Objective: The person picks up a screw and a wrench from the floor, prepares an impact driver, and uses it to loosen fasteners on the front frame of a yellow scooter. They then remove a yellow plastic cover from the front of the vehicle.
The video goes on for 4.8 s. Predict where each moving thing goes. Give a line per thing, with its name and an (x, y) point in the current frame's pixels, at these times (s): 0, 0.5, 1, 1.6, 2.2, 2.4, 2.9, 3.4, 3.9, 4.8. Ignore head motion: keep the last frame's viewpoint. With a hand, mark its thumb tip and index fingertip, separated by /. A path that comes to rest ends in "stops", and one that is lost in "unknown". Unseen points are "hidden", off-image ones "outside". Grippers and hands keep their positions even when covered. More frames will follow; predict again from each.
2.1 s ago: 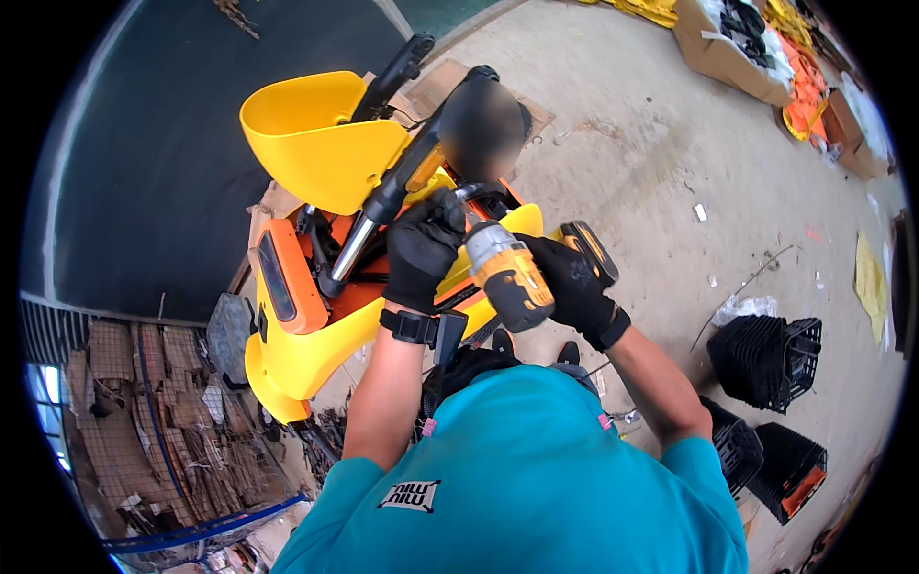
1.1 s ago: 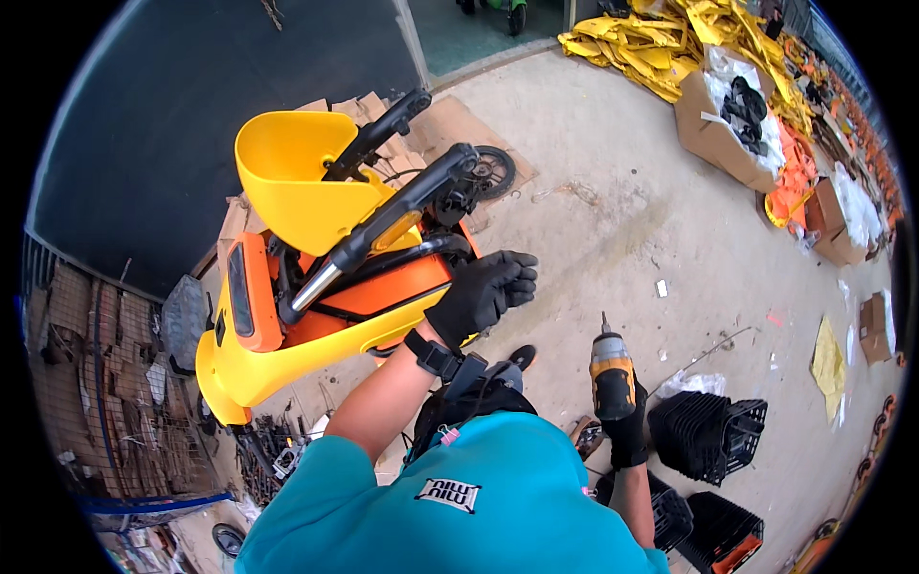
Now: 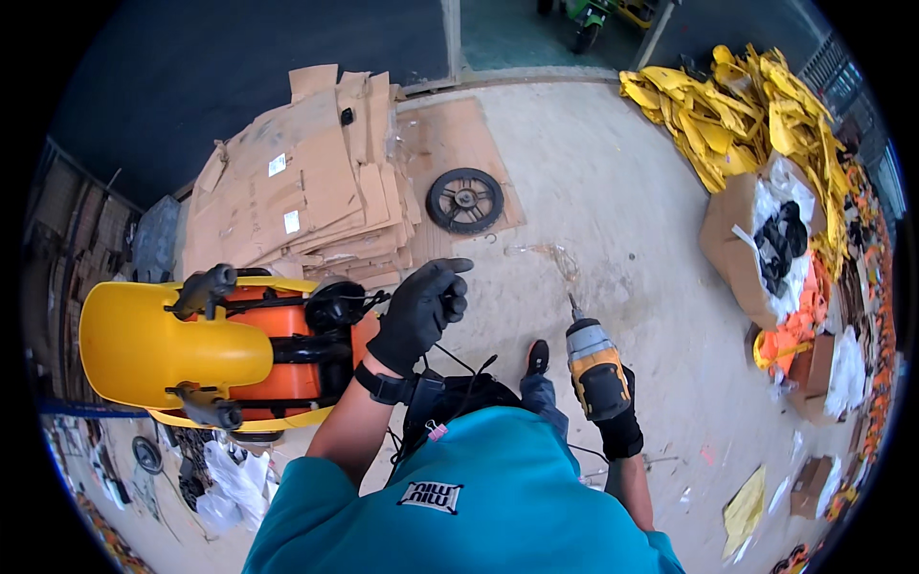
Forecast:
yellow and black DeWalt impact driver: (596, 369) (617, 251) (556, 182) (455, 138) (348, 139) (316, 170) (252, 208) (224, 256) stops
left hand: (445, 269)/(466, 266) (443, 208)/(452, 198) (389, 172)/(396, 163) (295, 216)/(297, 209) (273, 267)/(266, 265) (260, 280)/(252, 280) (255, 310)/(250, 321) (281, 331)/(284, 314) (265, 314)/(266, 311) (254, 305)/(255, 303)
right hand: (584, 376)/(587, 358) (617, 273)/(609, 241) (557, 184)/(543, 178) (453, 140)/(441, 144) (344, 139)/(338, 154) (336, 177)/(318, 188) (280, 210)/(251, 227) (246, 249)/(242, 281) stops

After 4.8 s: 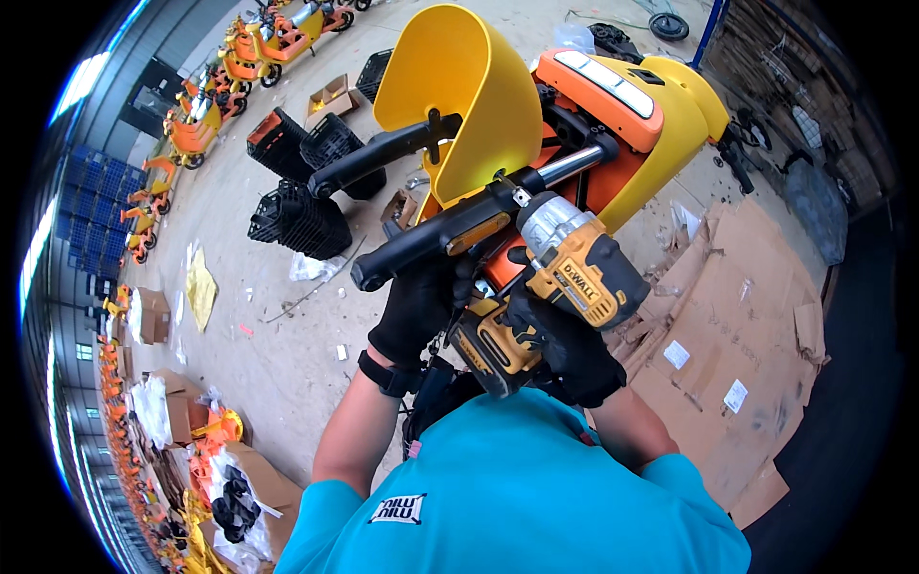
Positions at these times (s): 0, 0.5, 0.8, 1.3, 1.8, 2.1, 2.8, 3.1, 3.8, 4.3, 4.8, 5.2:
yellow and black DeWalt impact driver: (569, 273) (569, 266) (563, 271) (551, 278) (558, 274) (558, 280) (605, 257) (607, 251) (626, 243) (642, 280) (636, 293) (634, 291)
left hand: (462, 267)/(469, 268) (411, 268)/(420, 270) (411, 270)/(413, 290) (452, 275)/(466, 251) (456, 266)/(466, 255) (452, 265)/(463, 260) (500, 239)/(551, 247) (485, 227)/(542, 233) (489, 225)/(528, 203) (496, 214)/(530, 193) (524, 235)/(554, 229) (494, 260)/(512, 255)
right hand: (524, 304)/(525, 274) (525, 293)/(508, 283) (531, 281)/(516, 286) (531, 271)/(503, 248) (523, 282)/(506, 257) (530, 292)/(511, 269) (590, 288)/(553, 261) (589, 287)/(556, 262) (596, 295)/(580, 264) (617, 324)/(606, 279) (612, 334)/(610, 303) (613, 330)/(606, 304)

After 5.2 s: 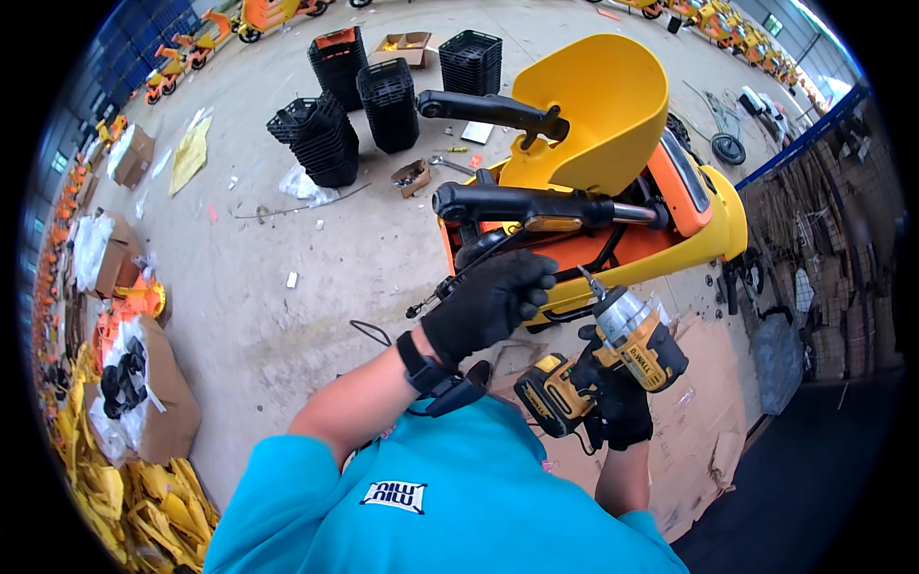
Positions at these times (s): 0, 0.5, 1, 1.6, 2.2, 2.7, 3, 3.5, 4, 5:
yellow and black DeWalt impact driver: (629, 344) (598, 329) (543, 306) (546, 303) (548, 306) (553, 314) (545, 321) (559, 311) (537, 304) (520, 305)
left hand: (535, 262)/(549, 265) (460, 223)/(463, 232) (492, 246)/(493, 248) (516, 244)/(507, 264) (504, 239)/(485, 255) (483, 230)/(480, 234) (486, 244)/(494, 234) (485, 240)/(505, 229) (485, 241)/(495, 226) (488, 243)/(480, 248)
right hand: (599, 370)/(599, 345) (567, 335)/(558, 308) (513, 311)/(502, 283) (514, 311)/(504, 287) (517, 310)/(508, 277) (544, 302)/(525, 275) (547, 301)/(527, 274) (520, 316)/(504, 294) (493, 329)/(524, 295) (476, 333)/(520, 301)

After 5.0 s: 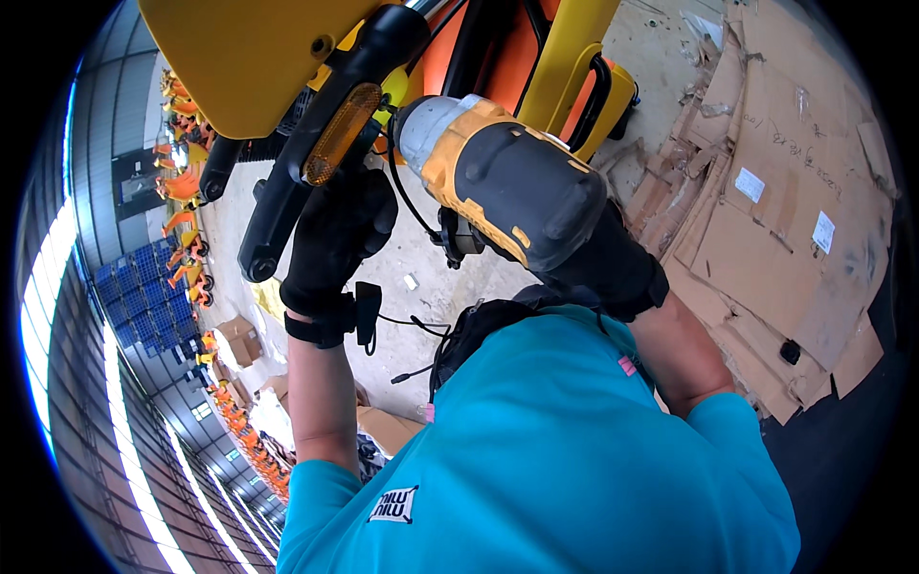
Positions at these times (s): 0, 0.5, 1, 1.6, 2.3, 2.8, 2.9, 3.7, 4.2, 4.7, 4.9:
yellow and black DeWalt impact driver: (503, 178) (506, 174) (502, 170) (500, 176) (517, 179) (527, 177) (530, 175) (588, 169) (686, 147) (688, 177) (672, 184)
left hand: (376, 183)/(382, 191) (378, 185)/(383, 201) (377, 183)/(380, 209) (378, 184)/(379, 213) (377, 180)/(378, 202) (392, 220)/(388, 196) (437, 219)/(439, 186) (480, 104)/(442, 75) (413, 192)/(451, 170) (360, 286)/(369, 265) (365, 309)/(371, 289)
right hand: (491, 248)/(493, 177) (497, 238)/(499, 163) (570, 176)/(501, 148) (522, 232)/(497, 158) (511, 241)/(498, 190) (521, 231)/(504, 199) (529, 236)/(510, 205) (572, 230)/(550, 186) (671, 208)/(663, 165) (677, 218)/(668, 184) (666, 218)/(656, 186)

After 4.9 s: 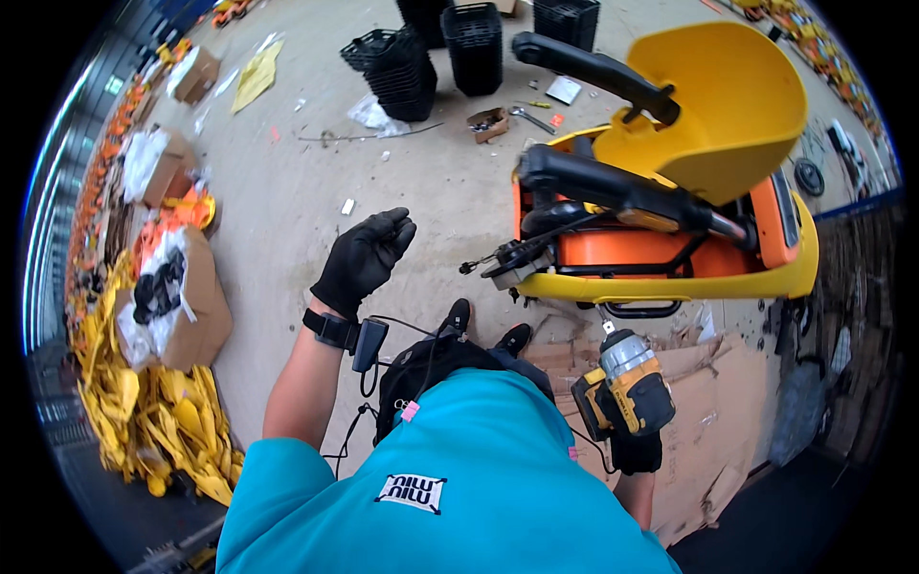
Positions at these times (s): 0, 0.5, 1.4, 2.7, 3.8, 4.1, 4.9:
yellow and black DeWalt impact driver: (630, 383) (578, 376) (469, 279) (449, 147) (429, 104) (409, 149) (369, 256)
yellow plastic front fender: (707, 112) (707, 112) (707, 112) (707, 112) (707, 112) (707, 112) (721, 161)
left hand: (385, 217)/(403, 211) (333, 212)/(362, 207) (284, 181)/(294, 177) (452, 89)/(452, 86) (486, 72)/(488, 71) (555, 31)/(560, 37) (738, 122)/(745, 141)
right hand: (610, 394)/(619, 374) (568, 386)/(578, 365) (446, 290)/(451, 274) (431, 143)/(448, 152) (428, 98)/(435, 105) (403, 137)/(413, 141) (372, 230)/(371, 245)

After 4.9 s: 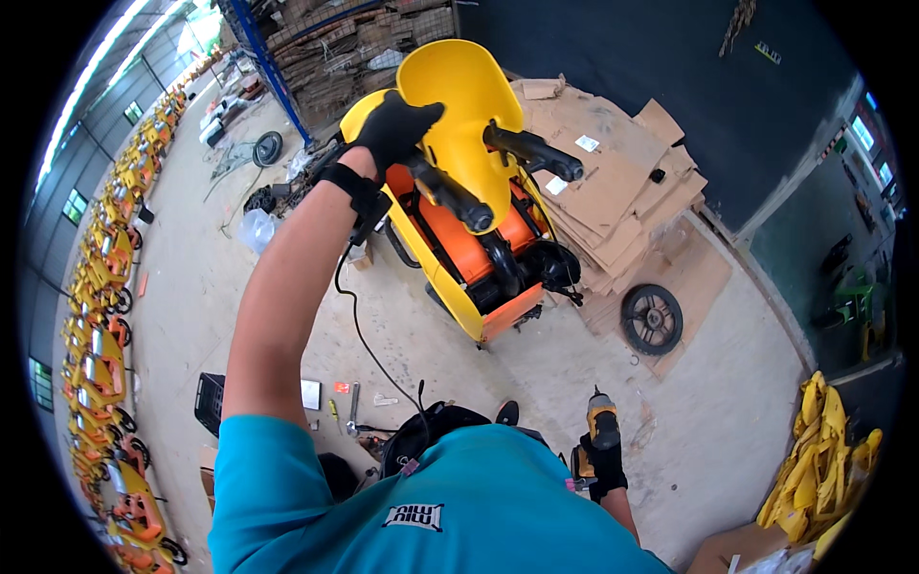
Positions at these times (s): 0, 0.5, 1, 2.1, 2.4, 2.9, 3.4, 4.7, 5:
yellow plastic front fender: (462, 122) (465, 123) (468, 121) (456, 120) (470, 114) (474, 115) (454, 119) (414, 119) (398, 130)
left hand: (435, 110)/(431, 112) (421, 106)/(421, 110) (422, 115)/(422, 107) (413, 97)/(419, 93) (427, 95)/(438, 70) (436, 75)/(447, 61) (421, 73)/(418, 82) (348, 105)/(355, 99) (355, 162)/(344, 153)
right hand: (580, 439)/(591, 432) (586, 446)/(594, 443) (579, 437)/(587, 431) (572, 441)/(579, 436) (571, 435)/(580, 429) (575, 434)/(582, 428) (575, 424)/(586, 414) unknown

